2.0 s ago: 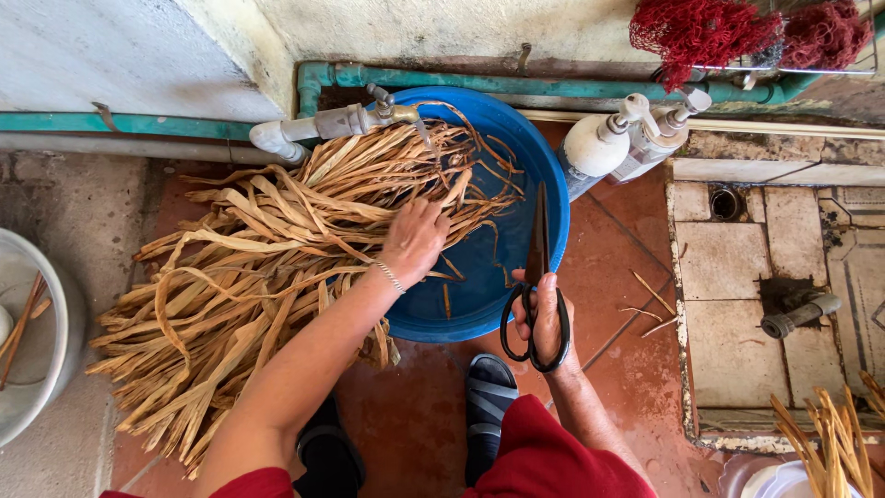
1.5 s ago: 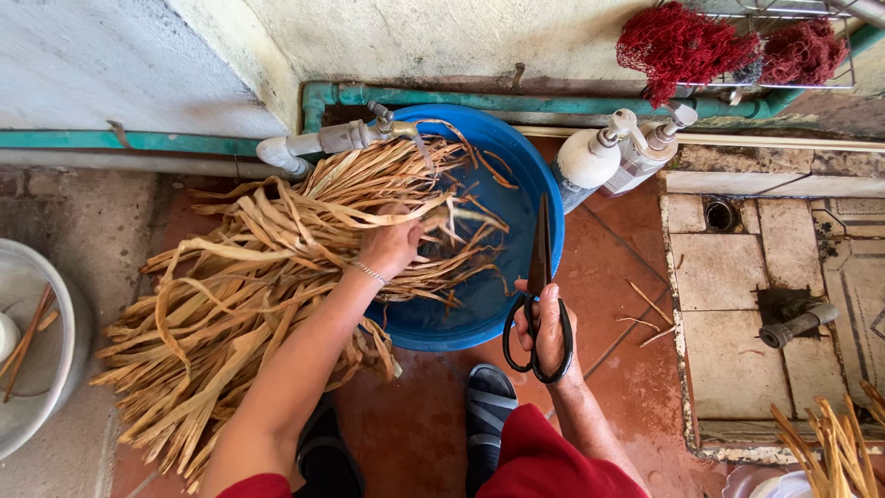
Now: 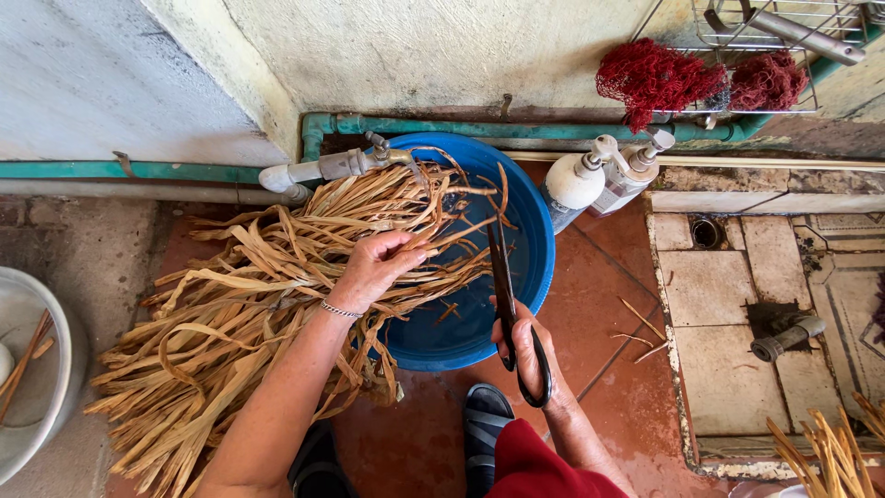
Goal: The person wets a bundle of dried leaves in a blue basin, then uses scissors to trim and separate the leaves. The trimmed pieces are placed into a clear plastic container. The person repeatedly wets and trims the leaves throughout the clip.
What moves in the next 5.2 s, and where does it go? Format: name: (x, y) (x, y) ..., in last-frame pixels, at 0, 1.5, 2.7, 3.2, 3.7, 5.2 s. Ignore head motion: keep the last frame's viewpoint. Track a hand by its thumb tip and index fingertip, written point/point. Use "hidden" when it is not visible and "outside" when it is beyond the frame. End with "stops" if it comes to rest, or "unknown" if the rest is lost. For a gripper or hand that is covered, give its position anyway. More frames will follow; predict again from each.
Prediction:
black scissors: (510, 313) (497, 321) (513, 318) (490, 321) (507, 315) (492, 321)
right hand: (525, 322)/(495, 295) (492, 323)/(489, 314) (524, 311)/(494, 320) (503, 314)/(476, 323) (512, 306)/(489, 315) (497, 311)/(475, 328)

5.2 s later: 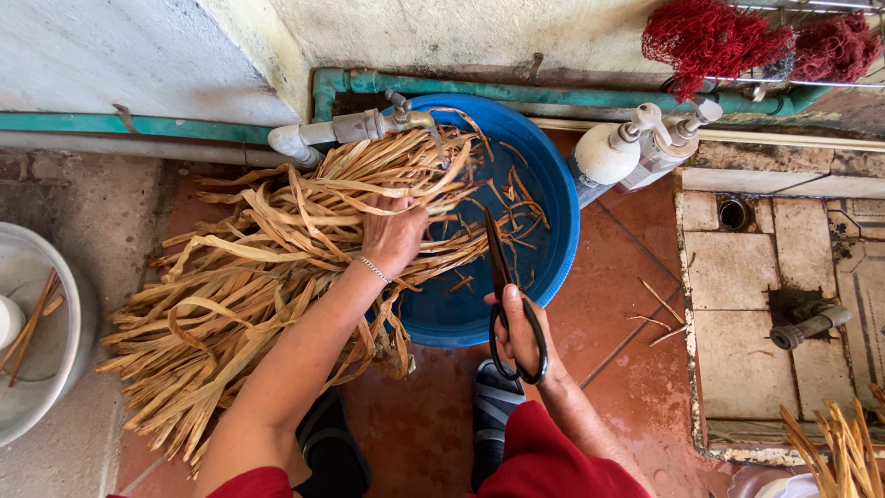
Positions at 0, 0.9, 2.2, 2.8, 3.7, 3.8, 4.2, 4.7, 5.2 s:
black scissors: (506, 297) (496, 328) (515, 291) (513, 288) (510, 294) (511, 290) (523, 292) (529, 290) (547, 285)
left hand: (418, 223)/(422, 214) (436, 236)/(432, 234) (454, 242)/(448, 224) (439, 228)/(441, 215) (433, 216)/(435, 229) (437, 224)/(436, 236) (436, 224)/(438, 230) (435, 234)/(438, 234) (429, 210)/(445, 191)
right hand: (512, 288)/(488, 303) (493, 313)/(481, 340) (513, 290)/(498, 291) (510, 297)/(506, 279) (512, 309)/(500, 282) (515, 309)/(504, 276) (521, 299)/(507, 283) (542, 291)/(514, 271) (568, 285)/(523, 284)

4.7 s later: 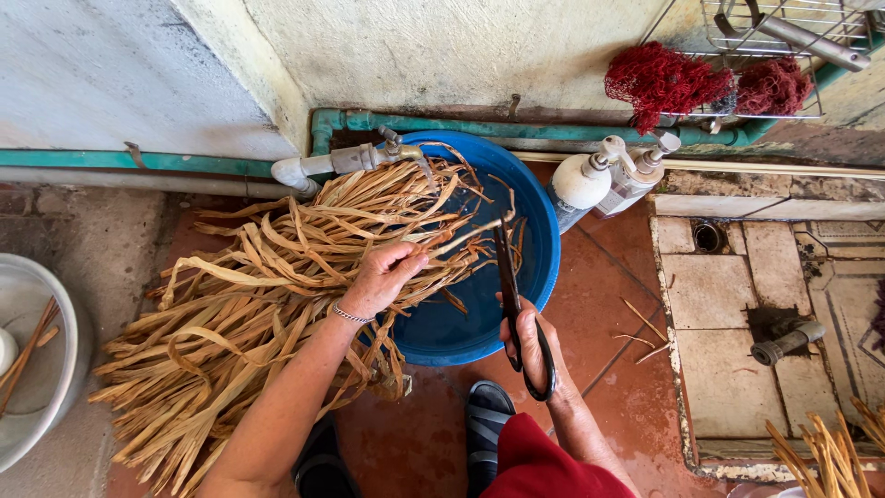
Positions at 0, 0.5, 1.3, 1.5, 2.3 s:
black scissors: (516, 311) (532, 306) (539, 316) (528, 319) (534, 312)
left hand: (426, 260)/(428, 260) (419, 238)/(435, 220) (444, 273)/(431, 275) (442, 255)/(441, 258) (454, 279)/(457, 269)
right hand: (527, 310)/(502, 294) (551, 305)/(511, 306) (557, 313)/(520, 313) (541, 320)/(510, 312) (525, 323)/(532, 297)

